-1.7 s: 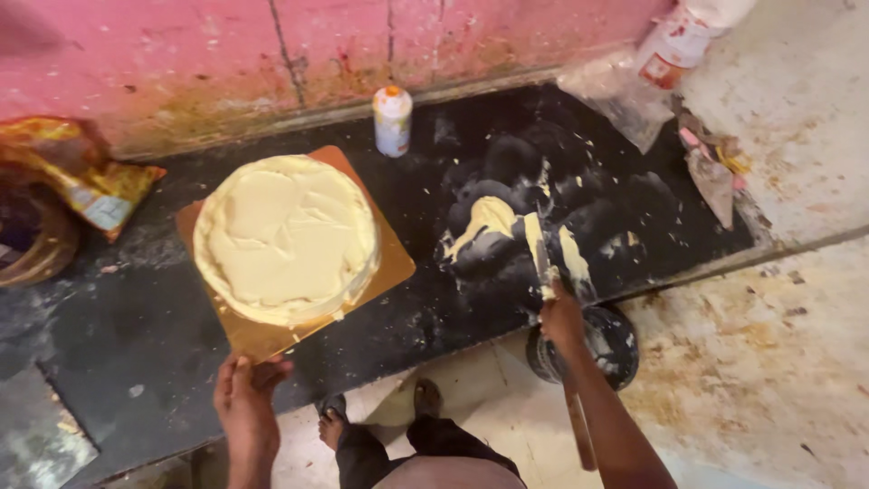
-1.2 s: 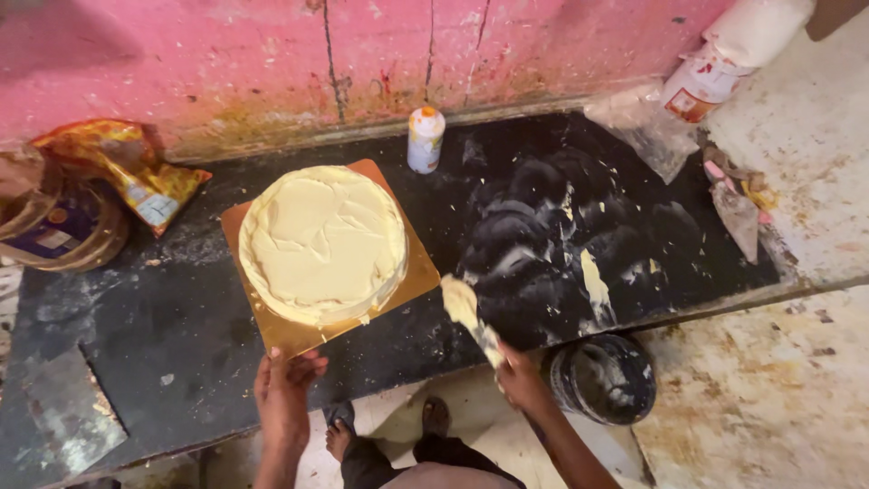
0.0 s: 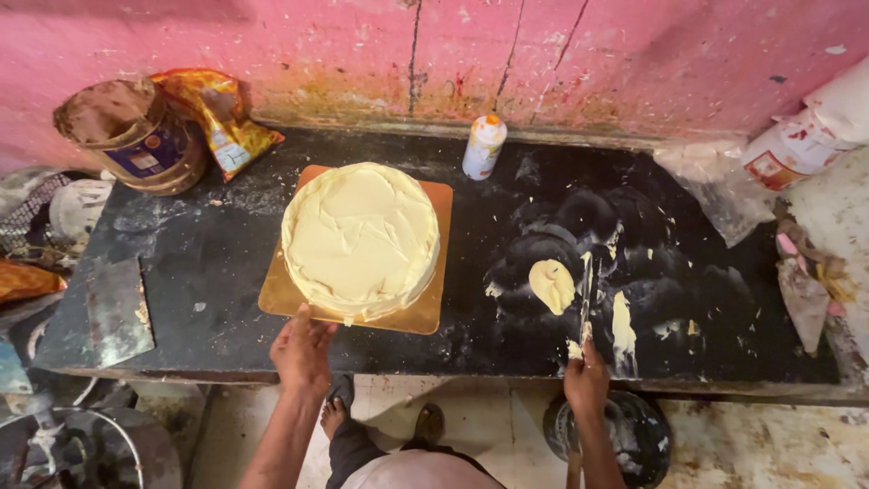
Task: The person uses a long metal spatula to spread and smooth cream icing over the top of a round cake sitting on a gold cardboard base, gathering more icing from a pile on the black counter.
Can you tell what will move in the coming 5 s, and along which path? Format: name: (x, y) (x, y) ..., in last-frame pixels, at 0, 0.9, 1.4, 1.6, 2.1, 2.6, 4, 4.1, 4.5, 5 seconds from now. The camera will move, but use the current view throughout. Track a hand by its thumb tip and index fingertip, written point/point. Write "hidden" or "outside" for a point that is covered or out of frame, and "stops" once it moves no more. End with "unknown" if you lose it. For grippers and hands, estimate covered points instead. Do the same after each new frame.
long metal spatula with wooden handle: (582, 361) (580, 362) (573, 424) (576, 465) (593, 409) (563, 439) (586, 361) (551, 334) (339, 200) (314, 181)
left hand: (303, 309)/(312, 315) (442, 343)/(444, 341) (530, 308)/(514, 268) (519, 335)/(507, 270) (461, 349)/(499, 313) (451, 368)/(490, 338) (266, 302)/(282, 301) (271, 299)/(287, 298) (271, 292)/(291, 288) (263, 286)/(284, 283)
right hand: (576, 355)/(585, 335) (570, 355)/(582, 333) (565, 407)/(574, 389) (571, 462)/(576, 437) (586, 407)/(602, 381) (559, 432)/(563, 403) (569, 367)/(566, 337) (550, 345)/(523, 304) (287, 268)/(288, 262) (271, 246)/(279, 238)

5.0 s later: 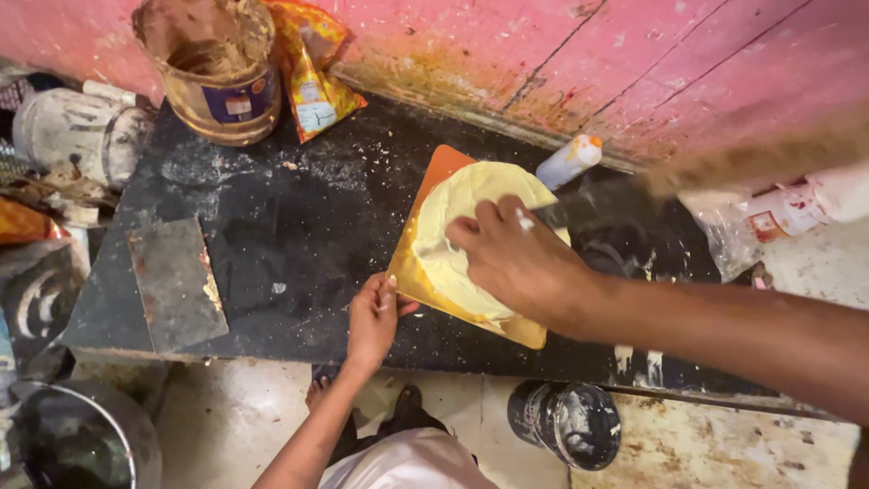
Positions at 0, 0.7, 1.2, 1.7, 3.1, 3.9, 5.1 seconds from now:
long metal spatula with wooden handle: (591, 206) (569, 180) (562, 147) (702, 283) (604, 466) (621, 419) (667, 355)
round iced cake on gold cardboard base: (482, 242) (485, 241) (484, 232) (489, 227) (486, 217) stops
left hand: (391, 278)/(404, 276) (384, 232)/(396, 239) (385, 197)/(395, 207) (387, 182)/(389, 198) (347, 231)/(324, 217) (434, 336)/(413, 315) (604, 408)/(607, 399)
right hand: (509, 260)/(513, 252) (496, 245)/(497, 243) (487, 224)/(493, 222) (605, 331)/(596, 323) (610, 444)/(603, 429) (616, 407)/(627, 383) (696, 356)/(697, 351)

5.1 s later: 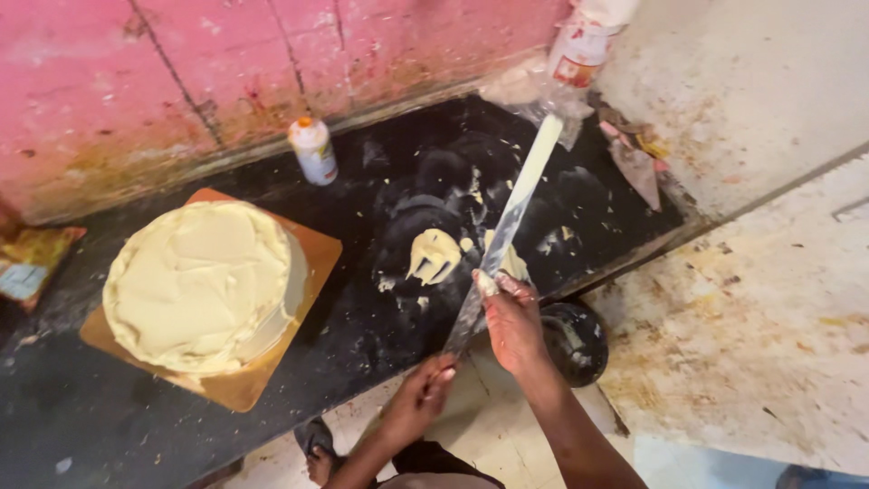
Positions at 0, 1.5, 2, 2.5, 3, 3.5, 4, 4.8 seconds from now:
long metal spatula with wooden handle: (478, 292) (491, 306) (522, 327) (511, 325) (446, 299) (120, 245) (94, 270) (81, 186)
round iced cake on gold cardboard base: (202, 288) (202, 288) (202, 288) (213, 283) (229, 290) (218, 298) (202, 299) (220, 296)
left hand: (454, 379)/(461, 365) (466, 390)/(474, 379) (207, 432)/(217, 412) (238, 389)/(225, 375) (238, 396)/(205, 369) (219, 392)/(194, 352) (200, 396)/(176, 352) (174, 373)/(174, 339)
right hand: (490, 283)/(488, 277) (490, 275)/(493, 260) (502, 319)/(496, 293) (492, 311)/(480, 288) (417, 306)/(386, 287) (99, 353)/(110, 338) (83, 359)/(88, 339) (93, 304)/(107, 293)

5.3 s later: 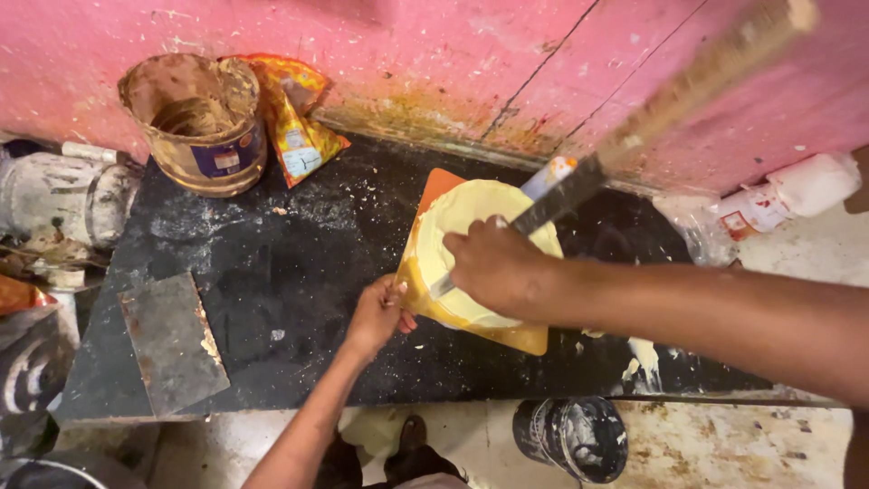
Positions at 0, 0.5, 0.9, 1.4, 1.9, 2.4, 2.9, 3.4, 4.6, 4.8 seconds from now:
long metal spatula with wooden handle: (554, 201) (487, 118) (550, 198) (730, 320) (612, 452) (635, 428) (621, 439) (583, 452) (631, 413) (595, 437)
round iced cake on gold cardboard base: (485, 258) (488, 259) (475, 251) (462, 251) (442, 241) (451, 245) (454, 248) (455, 256) (467, 257) (467, 257)
left hand: (403, 283)/(414, 288) (398, 258)/(406, 262) (385, 233)/(394, 232) (374, 225)/(374, 240) (375, 251)/(374, 247) (392, 290)/(386, 292) (432, 321)/(419, 314) (439, 334)/(423, 321) (403, 345)/(418, 341) (408, 351)/(420, 348)
right hand: (491, 282)/(489, 276) (446, 205)/(448, 200) (488, 278)/(494, 273) (642, 353)/(620, 344) (607, 425)/(609, 400) (634, 424)/(642, 396) (616, 408)/(629, 383) (579, 418)/(587, 390) (612, 381)/(615, 362) (588, 414)/(585, 395)

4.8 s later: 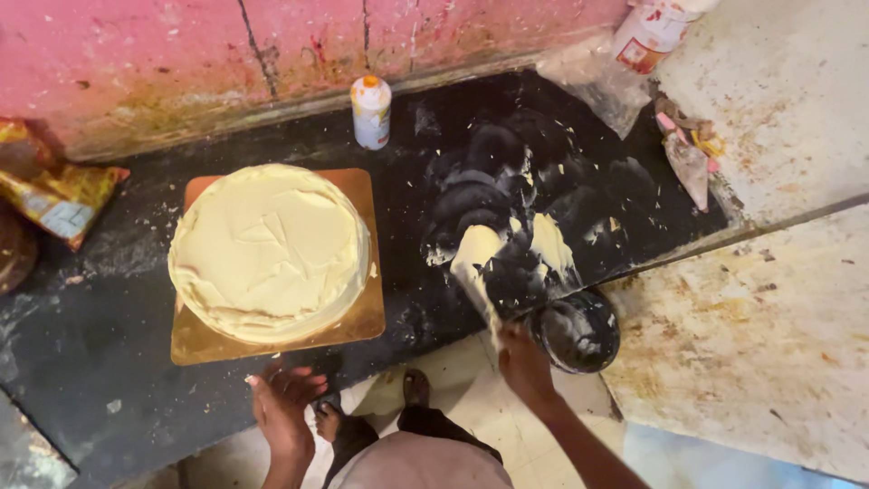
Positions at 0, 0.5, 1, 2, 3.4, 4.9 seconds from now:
long metal spatula with wooden handle: (519, 369) (513, 373) (518, 316) (521, 300) (555, 331) (173, 236)
round iced cake on gold cardboard base: (270, 255) (270, 255) (310, 260) (287, 264) (266, 250) (309, 255)
left hand: (252, 381)/(284, 363) (110, 342)/(129, 340) (211, 195)/(208, 212) (201, 316)/(195, 325) (169, 410)/(149, 404) (239, 380)/(261, 351)
right hand: (506, 348)/(501, 330) (503, 363)/(501, 349) (504, 321)/(505, 309) (509, 301)/(505, 296) (538, 312)/(531, 294) (161, 322)/(161, 309)

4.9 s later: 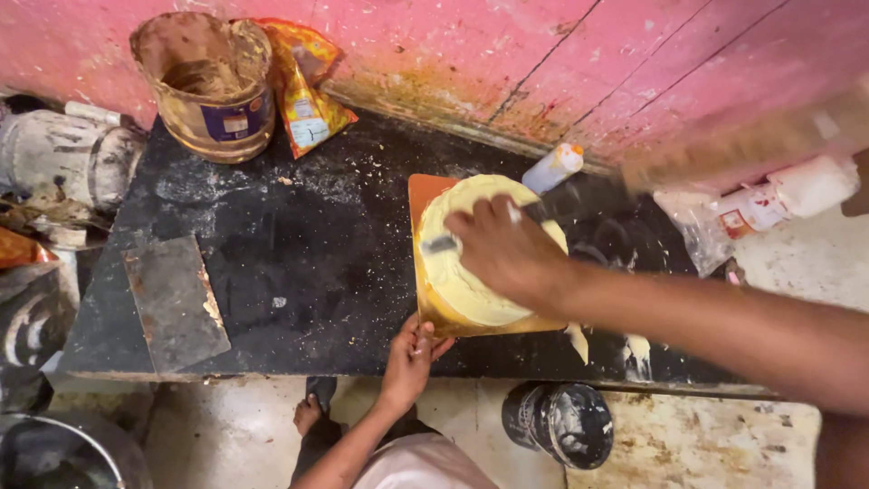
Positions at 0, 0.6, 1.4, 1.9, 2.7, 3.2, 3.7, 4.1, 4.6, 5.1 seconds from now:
long metal spatula with wooden handle: (563, 204) (540, 162) (501, 131) (563, 207) (623, 432) (624, 446) (624, 394) (603, 345) (579, 315) (565, 312)
round iced cake on gold cardboard base: (489, 253) (485, 247) (479, 250) (463, 239) (454, 223) (450, 226) (456, 229) (467, 239) stops
left hand: (427, 325)/(439, 310) (403, 294)/(419, 286) (387, 239)/(400, 246) (375, 200)/(384, 206) (445, 315)/(437, 295) (437, 311)/(423, 284) (416, 292)/(418, 280) (440, 310)/(427, 285) (459, 325)/(445, 299) (459, 320)/(447, 296)
right hand: (498, 254)/(499, 245) (473, 228)/(478, 223) (472, 189)/(467, 189) (504, 275)/(511, 270) (618, 407)/(616, 386) (615, 441)/(620, 416) (614, 398)/(628, 366) (596, 364)/(600, 333) (571, 312)/(573, 284) (556, 311)/(558, 279)

